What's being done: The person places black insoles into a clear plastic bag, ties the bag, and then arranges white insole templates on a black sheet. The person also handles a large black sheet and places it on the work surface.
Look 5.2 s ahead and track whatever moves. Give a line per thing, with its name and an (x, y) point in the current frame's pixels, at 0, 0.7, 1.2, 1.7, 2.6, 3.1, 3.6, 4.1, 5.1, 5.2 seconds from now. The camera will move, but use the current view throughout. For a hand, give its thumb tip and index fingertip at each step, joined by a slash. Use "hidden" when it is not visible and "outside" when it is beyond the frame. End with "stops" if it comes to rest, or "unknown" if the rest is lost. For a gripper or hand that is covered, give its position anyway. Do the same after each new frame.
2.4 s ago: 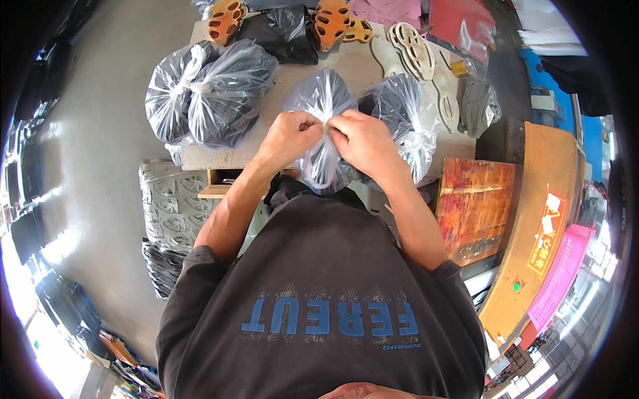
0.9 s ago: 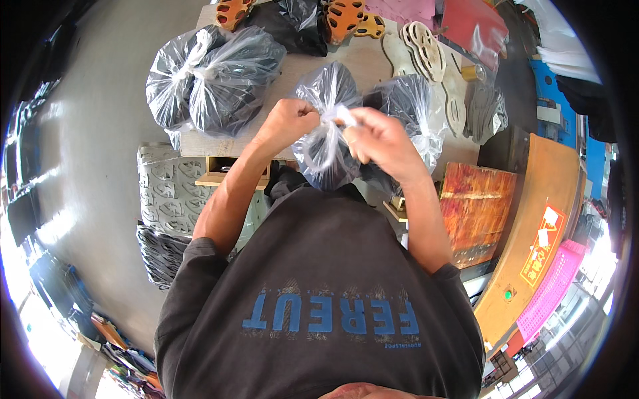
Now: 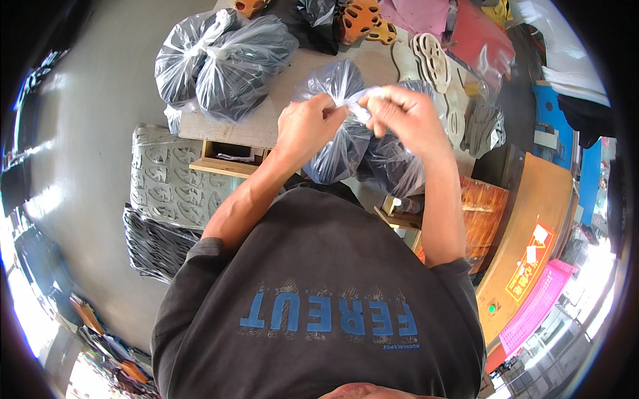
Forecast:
clear plastic bag of black insoles: (333, 122) (335, 118) (341, 117) (354, 125) (350, 141) stops
large black sheet with cutouts: hidden hidden hidden hidden (422, 360) (410, 355) (416, 370) (381, 365) (414, 341) (413, 341)
left hand: (344, 111)/(329, 113) (353, 139)/(315, 100) (325, 173)/(319, 158) (331, 239)/(343, 206) (375, 297)/(382, 292) (392, 308)/(388, 299) (362, 370)/(360, 362) outside (404, 317)/(418, 314) (404, 315)/(418, 312)
right hand: (365, 107)/(355, 106) (404, 95)/(382, 82) (390, 70)/(379, 60) (421, 37)/(422, 22) (370, 288)/(371, 280) (363, 361)/(360, 363) (357, 377)/(354, 368) outside (390, 359)/(389, 359) (386, 362)/(384, 364)

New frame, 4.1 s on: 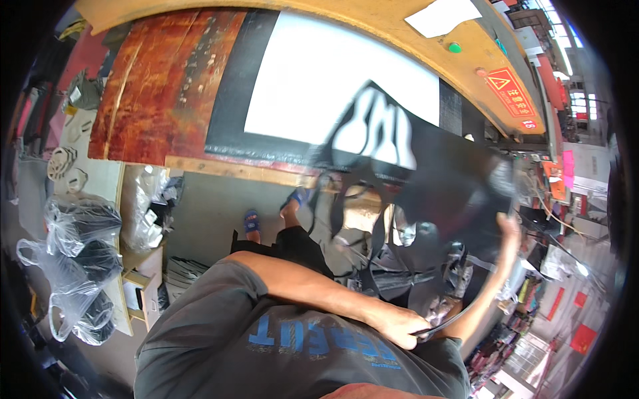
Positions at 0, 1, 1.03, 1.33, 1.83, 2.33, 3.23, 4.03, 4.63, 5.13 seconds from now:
large black sheet with cutouts: (419, 180) (382, 110) (383, 111) (381, 109) (369, 107) stops
white insole-shaped cutting die: (463, 161) (463, 161) (463, 161) (456, 166) (469, 161) (344, 82) (332, 75) (341, 41) stops
sliding wooden press table with cutting pad: (280, 95) (280, 95) (280, 95) (280, 95) (280, 95) (280, 95) (280, 95) (298, 84) (344, 67) (315, 45)
left hand: (409, 340)/(416, 336) (311, 135)/(311, 109) (310, 134)/(311, 107) (302, 146)/(289, 120) (289, 137)/(275, 149) (274, 139)/(266, 150) (278, 158)/(275, 167) (275, 155)/(272, 158) (288, 69)/(289, 68) (292, 56)/(293, 54)
right hand: (502, 213)/(500, 213) (433, 149)/(437, 148) (442, 154)/(449, 155) (448, 160)/(463, 161) (470, 150)/(466, 143) (335, 68)/(357, 57) (331, 63)/(342, 60) (363, 83)/(350, 103) (449, 80)/(450, 81) (370, 77)/(374, 75)

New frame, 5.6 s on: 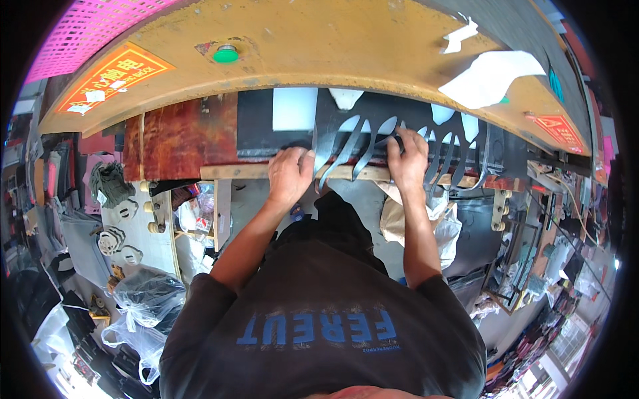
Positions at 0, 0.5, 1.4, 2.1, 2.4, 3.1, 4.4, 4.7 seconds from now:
large black sheet with cutouts: (384, 125) (406, 164) (382, 170) (383, 180) (379, 175) stops
white insole-shaped cutting die: (345, 99) (345, 99) (323, 166) (374, 161) (370, 161) (364, 162) (361, 147) (361, 147)
black slotted cut piece: hidden hidden hidden hidden (352, 182) (183, 183) (173, 193) (173, 193)
sliding wooden press table with cutting pad: (324, 135) (326, 177) (311, 173) stops
left hand: (312, 153)/(307, 154) (326, 228)/(318, 239) (312, 248)/(309, 256) (313, 243)/(307, 254) (323, 223)/(312, 221) (176, 203)/(184, 199) (272, 219)/(275, 211) (306, 220)/(309, 214)
right hand: (393, 140)/(399, 130) (435, 175)/(440, 177) (312, 197)/(332, 161) (362, 183)/(375, 151) (368, 179)/(372, 149) (367, 174)/(365, 145) (393, 162)/(392, 160) (391, 167)/(391, 163)

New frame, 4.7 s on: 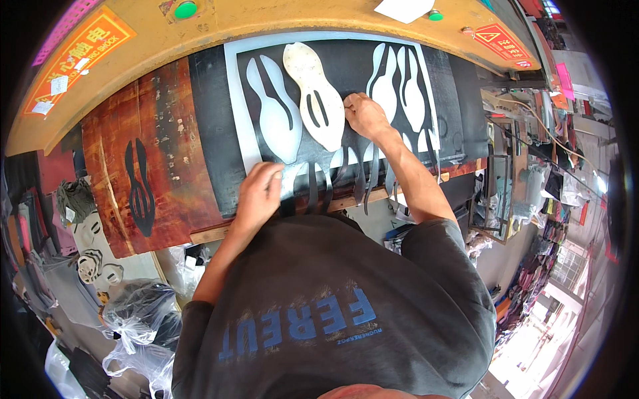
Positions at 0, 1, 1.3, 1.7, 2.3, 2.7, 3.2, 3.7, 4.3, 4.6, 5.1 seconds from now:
large black sheet with cutouts: (337, 110) (337, 107) (330, 104) (337, 103) (335, 106) (335, 108) (336, 107) (326, 104) (332, 97) (334, 80) (330, 55)
white insole-shaped cutting die: (316, 97) (312, 88) (322, 84) (319, 95) (323, 95) (318, 95) (312, 89) (308, 91) (308, 84) (308, 26) (308, 26)
sliding wooden press table with cutting pad: (290, 135) (290, 135) (290, 135) (290, 135) (290, 135) (290, 135) (290, 135) (290, 135) (290, 135) (280, 113) (282, 78)
left hand: (278, 174)/(279, 167) (306, 150)/(306, 142) (306, 150)/(307, 142) (306, 148)/(307, 141) (263, 137)/(263, 128) (324, 151)/(304, 126) (332, 146)/(305, 122) (333, 144)/(308, 122) (330, 142)/(307, 117) (295, 150)/(288, 134) (265, 92)/(255, 101)
right hand: (349, 108)/(349, 106) (301, 112)/(315, 80) (310, 103)/(327, 75) (305, 93)/(330, 63) (333, 102)/(305, 126) (309, 81)/(323, 51) (292, 79)/(306, 43) (291, 79)/(304, 48) (307, 60)/(323, 41) (360, 79)/(364, 74) (335, 49)/(339, 44)

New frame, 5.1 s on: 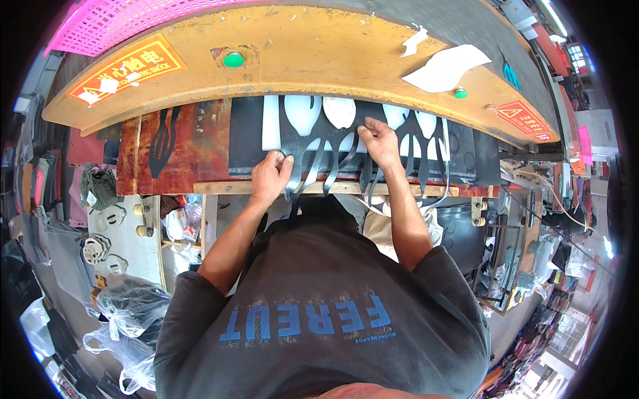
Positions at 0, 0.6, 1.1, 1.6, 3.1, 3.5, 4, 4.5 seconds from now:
large black sheet with cutouts: (354, 135) (354, 135) (348, 163) (346, 165) (351, 136) (351, 136) (350, 164) (351, 194)
white insole-shaped cutting die: (339, 110) (339, 110) (320, 137) (310, 133) hidden hidden (326, 151) (344, 207)
sliding wooden press table with cutting pad: (310, 145) (299, 155) (287, 169) (287, 169) (320, 144) (317, 148) (310, 178) (314, 183)
left hand: (291, 159)/(281, 165) (298, 208)/(291, 205) (346, 227)/(333, 194) (346, 221)/(336, 196) (312, 154)/(306, 152) (311, 156)/(304, 156) (326, 200)/(321, 200) (332, 241)/(325, 245)
right hand: (360, 128)/(366, 121) (370, 137)/(375, 129) (350, 126)/(354, 112) (347, 118)/(345, 112) (379, 143)/(380, 137) (361, 155)/(362, 156) (320, 164)/(338, 138) (349, 196)/(349, 171)

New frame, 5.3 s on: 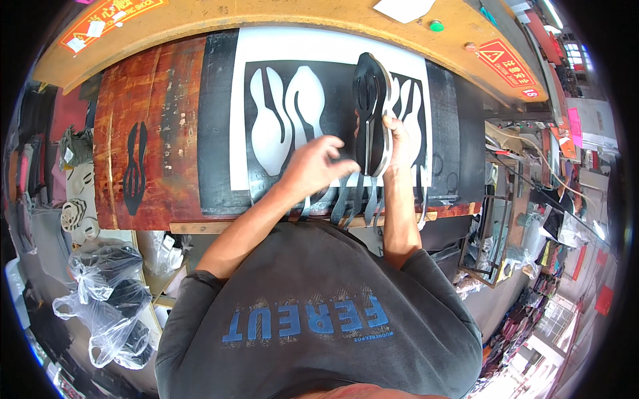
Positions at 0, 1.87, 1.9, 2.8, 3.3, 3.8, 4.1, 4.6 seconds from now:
large black sheet with cutouts: (334, 130) (345, 124) (347, 123) (349, 117) (346, 102) (351, 83) stops
white insole-shaped cutting die: (377, 115) (340, 111) (340, 111) (346, 112) (338, 99) (343, 76) hidden hidden
black slotted cut piece: (365, 105) hidden hidden hidden (207, 117) (207, 117) (207, 117) hidden
sliding wooden press table with cutting pad: (290, 128) (290, 128) (290, 128) (290, 128) (290, 128) (287, 118) (290, 107) (294, 102)
left hand: (350, 168)/(337, 148) (339, 77)/(320, 62) (345, 77)/(320, 60) (366, 85)/(342, 53) (317, 86)/(311, 74) (290, 147)/(285, 136) (293, 105)/(286, 96) (290, 86)/(284, 79)
right hand: (386, 117)/(365, 109) (332, 164)/(363, 142) (332, 164)/(362, 142) (332, 162)/(362, 144) (338, 153)/(358, 138) (386, 109)/(391, 101) (408, 64)/(435, 61) (362, 93)/(365, 94)

